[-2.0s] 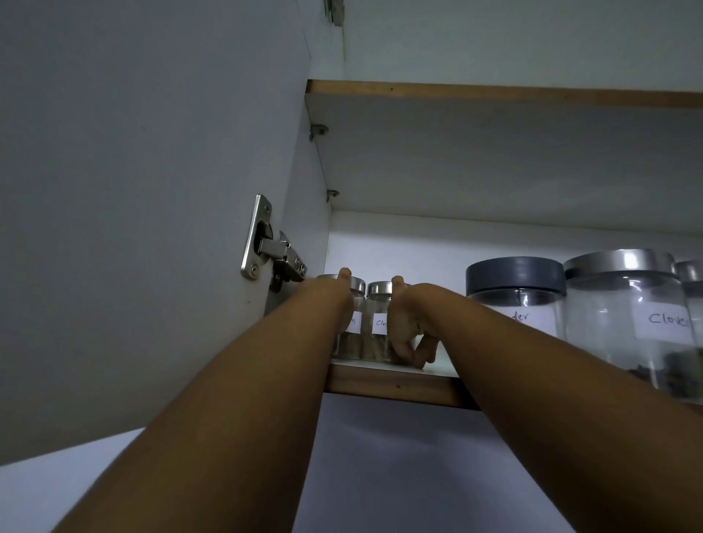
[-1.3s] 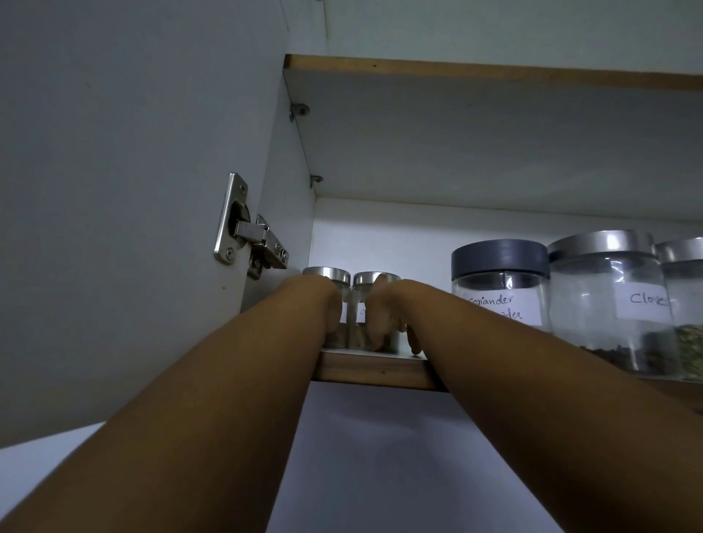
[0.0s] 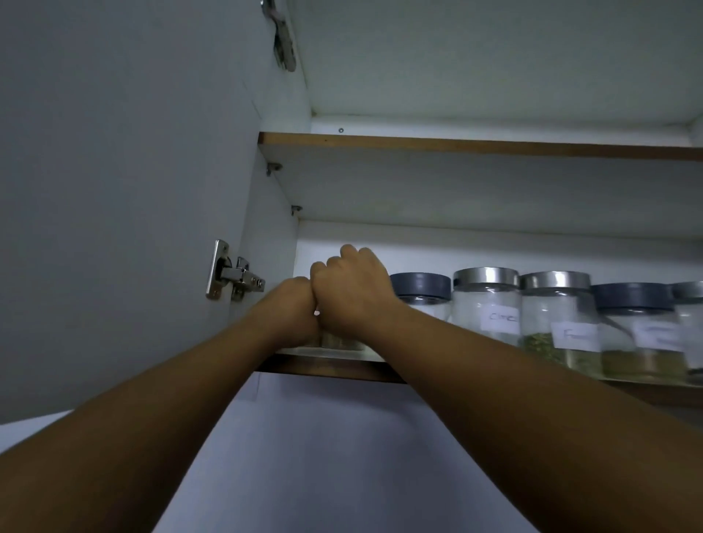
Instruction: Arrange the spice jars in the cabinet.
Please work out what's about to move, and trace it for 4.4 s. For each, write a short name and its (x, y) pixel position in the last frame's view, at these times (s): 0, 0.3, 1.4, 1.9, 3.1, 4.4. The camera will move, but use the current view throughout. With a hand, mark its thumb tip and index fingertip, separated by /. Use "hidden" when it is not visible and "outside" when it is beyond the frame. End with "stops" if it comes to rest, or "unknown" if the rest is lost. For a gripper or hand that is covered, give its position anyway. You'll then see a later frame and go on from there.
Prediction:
grey-lid coriander powder jar: (422, 301) (422, 301) (414, 320) (408, 321) (395, 326) (400, 316)
steel-lid cloves jar: (487, 308) (487, 308) (480, 319) (463, 323) (435, 328) (434, 325)
left hand: (323, 314)/(322, 309) (409, 303)/(397, 249) (400, 279)/(418, 266) (388, 280)/(408, 281) (386, 299)/(395, 285) (316, 301)/(339, 273)
right hand: (315, 293)/(317, 275) (426, 272)/(426, 246) (493, 283)/(489, 272) (471, 289)/(468, 292) (445, 319)/(440, 315) (433, 325)/(431, 286)

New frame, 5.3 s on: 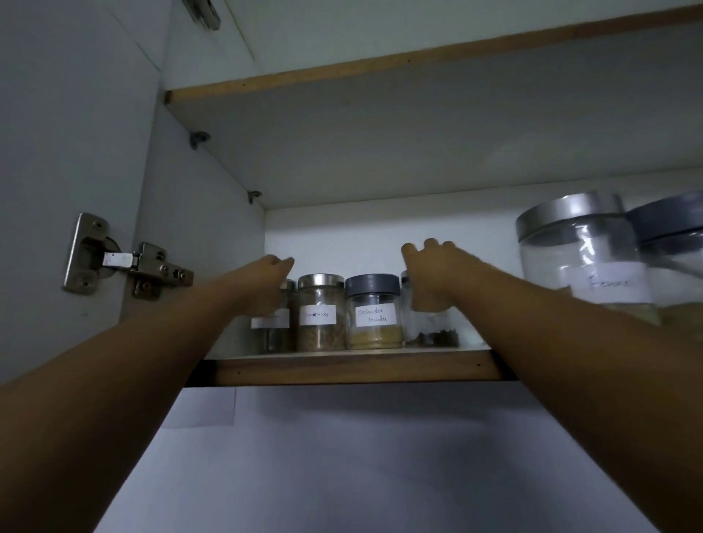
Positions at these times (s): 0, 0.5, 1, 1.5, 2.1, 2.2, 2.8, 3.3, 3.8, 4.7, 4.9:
steel-lid fennel jar: (585, 264) (585, 264) (585, 264) (577, 280) (517, 298) (510, 302) (501, 308) (504, 306) (605, 276) stops
grey-lid garam masala jar: (672, 264) (672, 264) (672, 264) (667, 284) (578, 300) (570, 302) (558, 305) (555, 306) (564, 310) stops
left hand: (286, 296)/(292, 252) (458, 256)/(457, 228) (583, 238)/(575, 182) (559, 238)/(552, 213) (510, 267)/(496, 255) (504, 269)/(488, 266) (481, 281)/(500, 258) (493, 294)/(512, 265) (589, 281)/(586, 255) outside outside
right hand: (415, 300)/(409, 255) (438, 237)/(431, 192) outside/(687, 187) (690, 239)/(642, 227) (584, 263)/(572, 260) (575, 266)/(565, 263) (551, 282)/(562, 278) (559, 287)/(548, 282) (591, 284)/(555, 235) outside outside

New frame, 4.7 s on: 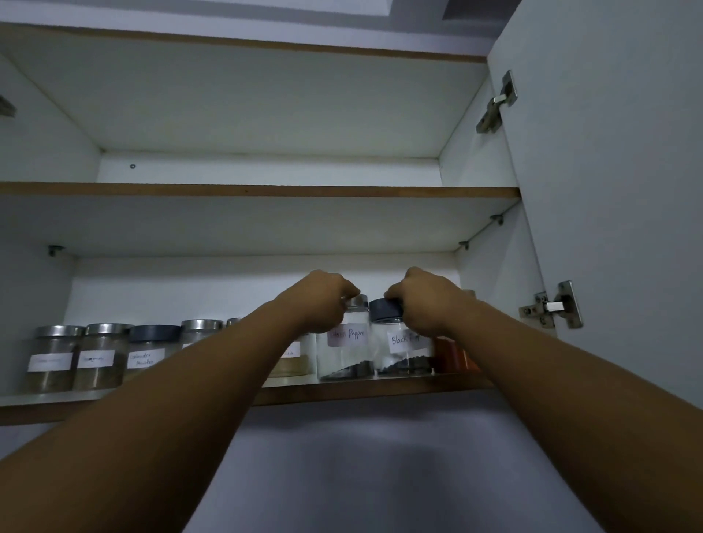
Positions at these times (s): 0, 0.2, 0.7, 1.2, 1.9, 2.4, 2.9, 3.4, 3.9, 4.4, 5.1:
steel-lid black pepper jar: (345, 339) (343, 339) (339, 343) (333, 345) (334, 345) (324, 333) stops
grey-lid black pepper jar: (399, 339) (393, 340) (381, 343) (372, 345) stops
red chilli powder jar: (454, 352) (454, 352) (454, 352) (454, 352) (454, 352) (454, 352) (454, 352) (433, 337) (414, 342) (409, 342) (406, 342)
left hand: (340, 301)/(353, 295) (334, 299)/(351, 291) (329, 313)/(346, 306) (324, 323)/(328, 321) (324, 343)/(337, 311) (366, 346)/(365, 332) (358, 355)/(345, 370) (361, 353)/(345, 372) (368, 358)/(349, 366) stops
right hand: (404, 308)/(387, 302) (399, 315)/(384, 309) (381, 318)/(379, 319) (376, 325)/(372, 322) (377, 335)/(367, 325) (363, 319)/(362, 304) (435, 292)/(439, 278) (434, 305)/(427, 299) (415, 315)/(418, 317) (415, 324)/(411, 319) (415, 332)/(400, 317)

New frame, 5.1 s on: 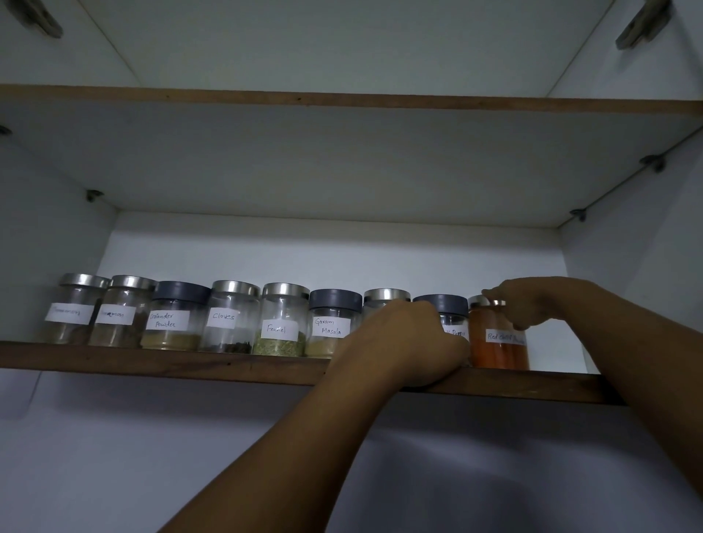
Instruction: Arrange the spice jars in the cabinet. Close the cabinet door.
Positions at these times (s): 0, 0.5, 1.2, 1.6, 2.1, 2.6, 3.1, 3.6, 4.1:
left hand: (464, 335)/(434, 344) (462, 335)/(433, 344) (458, 339)/(438, 344) (455, 335)/(433, 346) (442, 381)/(432, 366) outside unknown
right hand: (511, 321)/(486, 301) (511, 328)/(484, 306) (493, 329)/(476, 284) (476, 359)/(491, 349) (516, 358)/(526, 347) outside/(99, 272) unknown

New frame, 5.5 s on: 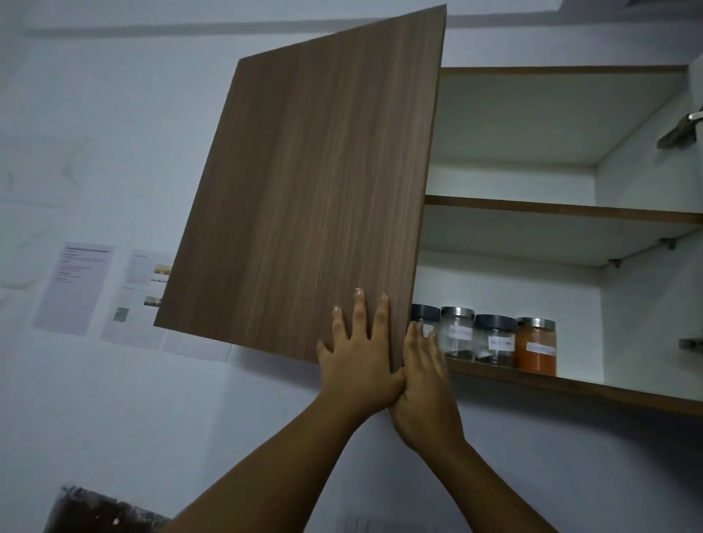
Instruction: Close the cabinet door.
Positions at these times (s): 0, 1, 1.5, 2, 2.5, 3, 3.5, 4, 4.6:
wooden cabinet door: (313, 198) (309, 211) (295, 215) stops
wooden cabinet door: outside outside outside outside outside outside outside (631, 180) (577, 221)
left hand: (416, 355)/(384, 292) (415, 362)/(393, 311) (421, 421)/(407, 339) outside/(686, 376) unknown
right hand: (384, 365)/(419, 314) (401, 370)/(415, 326) (418, 407)/(455, 344) outside unknown

